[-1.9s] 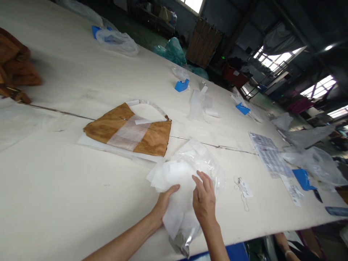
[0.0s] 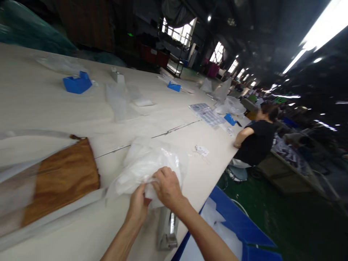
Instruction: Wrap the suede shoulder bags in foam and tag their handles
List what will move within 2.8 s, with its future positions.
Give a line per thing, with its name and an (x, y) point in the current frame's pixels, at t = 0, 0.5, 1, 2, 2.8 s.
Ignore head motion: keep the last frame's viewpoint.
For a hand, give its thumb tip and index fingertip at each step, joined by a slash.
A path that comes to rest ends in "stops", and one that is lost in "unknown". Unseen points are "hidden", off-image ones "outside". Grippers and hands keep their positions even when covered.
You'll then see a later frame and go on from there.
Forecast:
stack of white foam sheets: (141, 183) (145, 183) (150, 177) (152, 182) (156, 171)
left hand: (148, 183)/(149, 182) (151, 188)/(147, 181) (163, 165)/(155, 155) (160, 193)/(170, 180) (170, 177)/(176, 170)
right hand: (154, 183)/(153, 180) (159, 175)/(157, 177) (159, 175)/(156, 179) (172, 173)/(170, 173) (177, 175)/(175, 176)

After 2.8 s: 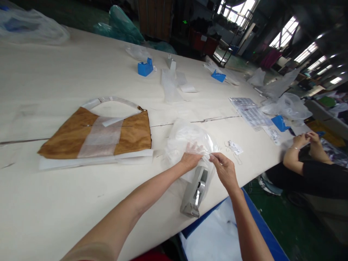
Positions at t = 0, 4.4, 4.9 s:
bunch of white barcode tags: (235, 148) (246, 143) (249, 150)
right hand: (211, 156)/(208, 157) (250, 143)/(250, 143) (256, 151)/(257, 146)

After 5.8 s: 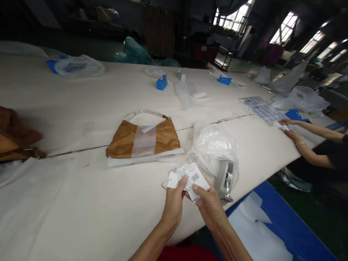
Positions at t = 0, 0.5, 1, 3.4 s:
bunch of white barcode tags: (188, 180) (182, 197) (161, 196) hidden
left hand: (186, 178)/(187, 171) (181, 188)/(182, 188) (161, 180)/(166, 183) outside/(119, 235)
right hand: (197, 184)/(197, 177) (182, 195)/(178, 195) (166, 191)/(164, 190) unknown

